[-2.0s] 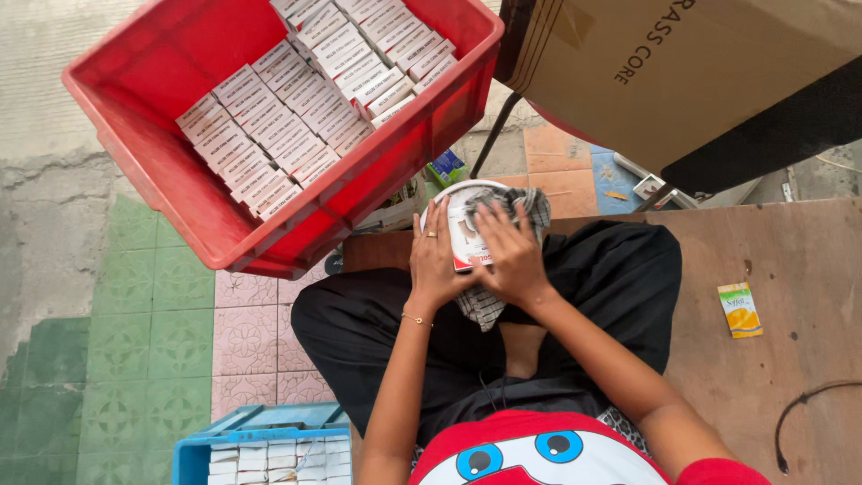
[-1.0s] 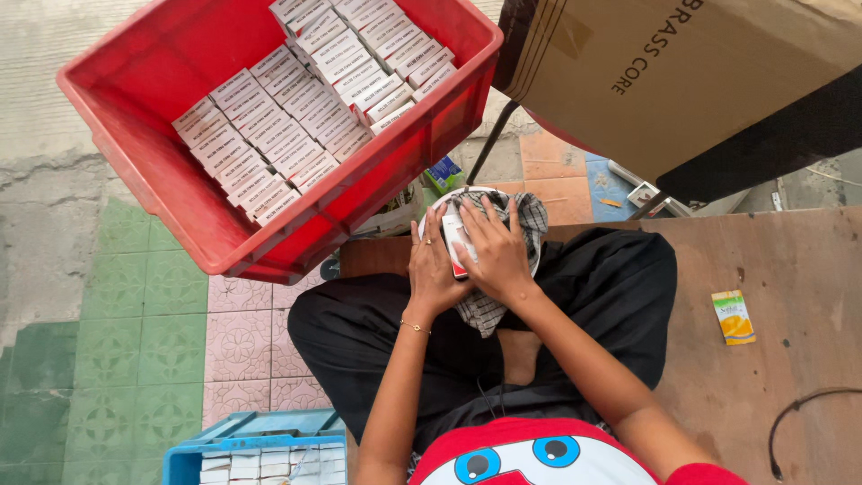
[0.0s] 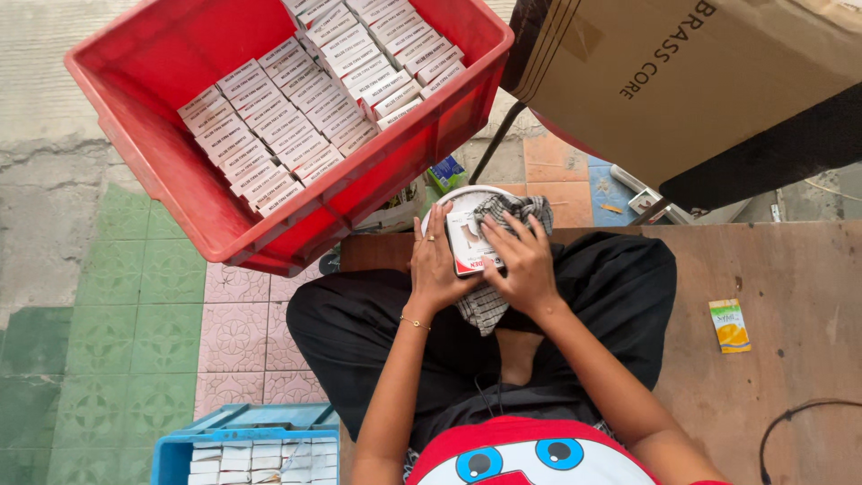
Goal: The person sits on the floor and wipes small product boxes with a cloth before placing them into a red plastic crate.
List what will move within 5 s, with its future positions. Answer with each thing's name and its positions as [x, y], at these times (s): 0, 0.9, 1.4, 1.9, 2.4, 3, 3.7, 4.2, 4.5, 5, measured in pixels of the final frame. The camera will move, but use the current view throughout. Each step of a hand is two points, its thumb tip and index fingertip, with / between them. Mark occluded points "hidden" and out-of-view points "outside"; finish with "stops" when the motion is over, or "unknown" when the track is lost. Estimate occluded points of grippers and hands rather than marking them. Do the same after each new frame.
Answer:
grey checkered cloth: [515, 221] [507, 239] [520, 221] [514, 218] [512, 221] [506, 236] stops
small white and red product box: [467, 242] [468, 233] [470, 243] [483, 243] [478, 250] [468, 240] [390, 67] [395, 35] [403, 67] [420, 118]
left hand: [484, 275]/[442, 207] [469, 268]/[444, 209] [489, 272]/[451, 209] [491, 280]/[476, 202] [494, 285]/[463, 214] [500, 271]/[437, 212] [372, 108]/[343, 64] [363, 52]/[355, 38] [359, 77]/[363, 83] [395, 140]/[395, 120]
right hand: [482, 262]/[481, 228] [459, 308]/[455, 268] [476, 261]/[482, 223] [489, 259]/[485, 221] [503, 264]/[482, 228] [524, 239]/[513, 220] [436, 102]/[437, 63] [429, 56]/[434, 40] [426, 68]/[420, 58] [426, 101]/[427, 94]

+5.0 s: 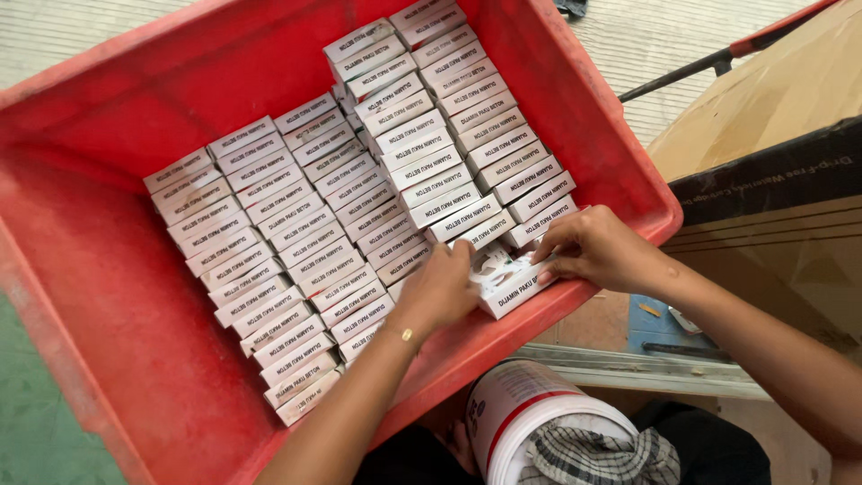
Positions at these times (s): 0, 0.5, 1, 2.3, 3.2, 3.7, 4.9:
small white and red product box: [516, 284] [505, 256] [483, 267] [489, 263] hidden hidden hidden
left hand: [470, 297]/[469, 260] [446, 266]/[433, 227] [457, 258]/[439, 237] [487, 299]/[468, 228] outside outside outside
right hand: [537, 278]/[540, 264] [539, 254]/[540, 238] [522, 297]/[521, 278] [483, 307]/[504, 275] outside outside outside

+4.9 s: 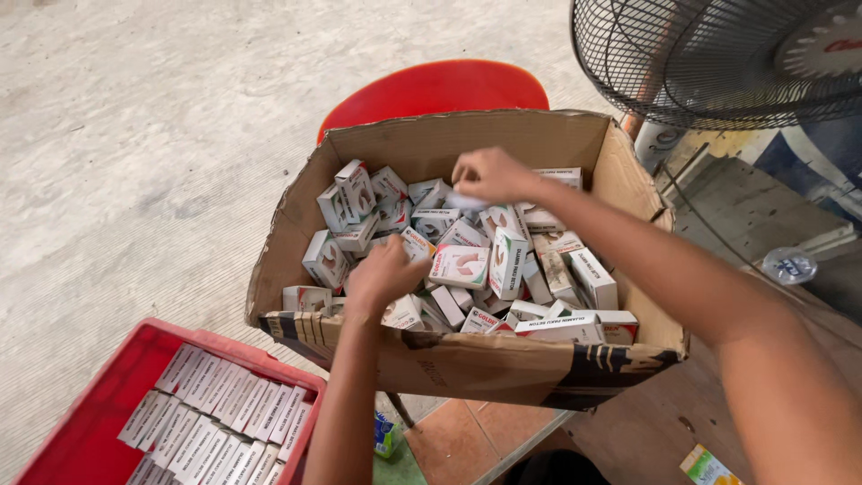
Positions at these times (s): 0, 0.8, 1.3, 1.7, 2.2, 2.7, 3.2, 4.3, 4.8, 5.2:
small white product box with red and green corners: [459, 265] [466, 245] [601, 128] [639, 121] [605, 83] [599, 110] [454, 353] outside outside outside
left hand: [442, 263]/[404, 248] [468, 289]/[435, 250] [586, 157]/[545, 95] [635, 147]/[589, 107] [599, 115]/[563, 87] [591, 121]/[557, 95] [405, 477]/[369, 316] outside outside outside
right hand: [455, 195]/[456, 189] [466, 295]/[474, 242] [561, 160]/[627, 124] [614, 146]/[672, 107] [576, 114]/[635, 70] [562, 160]/[629, 96] [481, 436]/[500, 332] outside outside outside

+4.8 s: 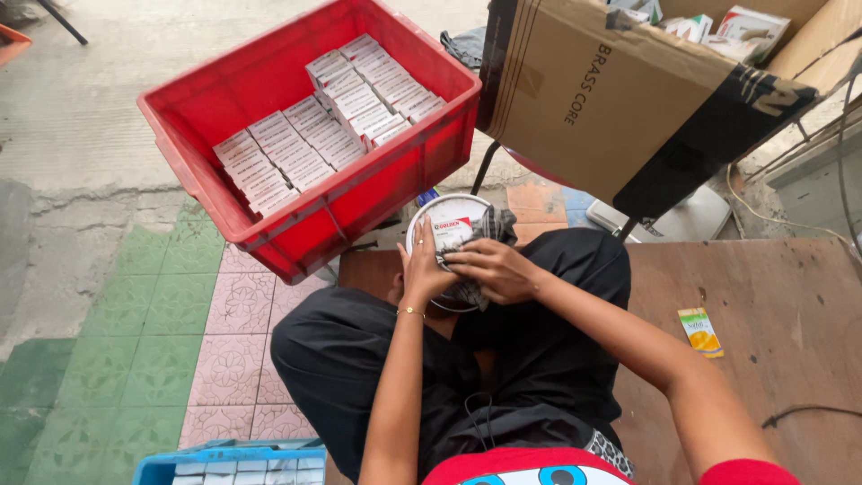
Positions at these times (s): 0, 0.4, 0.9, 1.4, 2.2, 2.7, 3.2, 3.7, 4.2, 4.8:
grey checkered cloth: [485, 249] [487, 222] [484, 216] [485, 218] stops
left hand: [465, 276]/[426, 215] [457, 262]/[437, 198] [460, 268]/[434, 203] [458, 270]/[443, 203] [456, 269]/[445, 209] [463, 273]/[444, 209] [461, 272]/[442, 208] [458, 271]/[443, 210] [459, 279]/[441, 213] [449, 268]/[442, 209]
right hand: [477, 282]/[451, 269] [458, 277]/[443, 253] [450, 246]/[436, 211] [465, 254]/[448, 231] [451, 266]/[437, 239] [458, 271]/[446, 239] [461, 263]/[450, 238] [435, 276]/[436, 243] [430, 261]/[441, 225] [436, 247]/[448, 219]

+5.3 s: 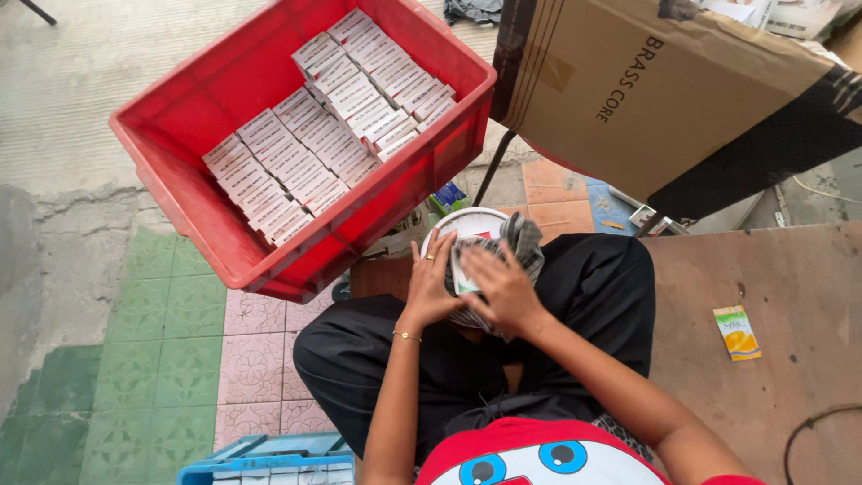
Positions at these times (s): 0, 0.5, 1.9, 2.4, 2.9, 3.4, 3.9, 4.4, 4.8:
grey checkered cloth: [512, 251] [517, 249] [515, 261] [520, 272] [506, 262] [506, 263] [500, 264] [499, 253] [500, 256]
left hand: [470, 303]/[457, 235] [474, 304]/[458, 233] [475, 303]/[460, 236] [497, 294]/[475, 212] [492, 314]/[478, 236] [487, 311]/[472, 240] [486, 315]/[472, 235] [483, 310]/[469, 234] [481, 309]/[471, 237]
right hand: [457, 296]/[459, 259] [457, 294]/[464, 251] [488, 313]/[477, 293] [532, 254]/[522, 250] [493, 323]/[462, 301] [495, 274]/[471, 252] [485, 327]/[460, 309] [482, 295]/[455, 276] [493, 307]/[466, 299]

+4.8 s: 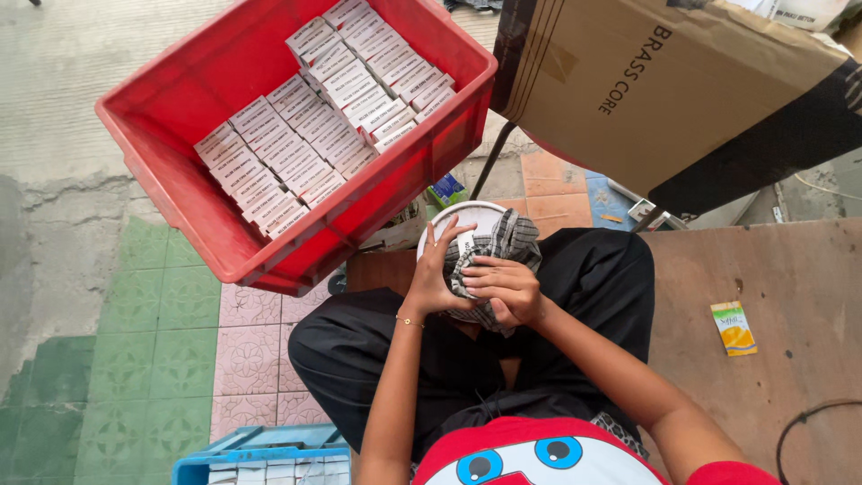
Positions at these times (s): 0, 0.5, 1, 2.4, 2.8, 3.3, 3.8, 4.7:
small white product box with red and green corners: [466, 252] [474, 267] [476, 268] [457, 260] [462, 255] [461, 260] [457, 250] [457, 252]
left hand: [481, 304]/[472, 230] [484, 303]/[465, 232] [490, 305]/[472, 231] [476, 299]/[439, 232] stops
right hand: [494, 303]/[465, 294] [486, 262]/[470, 261] [491, 289]/[470, 274] [444, 310]/[440, 262] [469, 323]/[456, 284] [469, 292]/[465, 257] [450, 313]/[442, 276] [461, 320]/[450, 291]

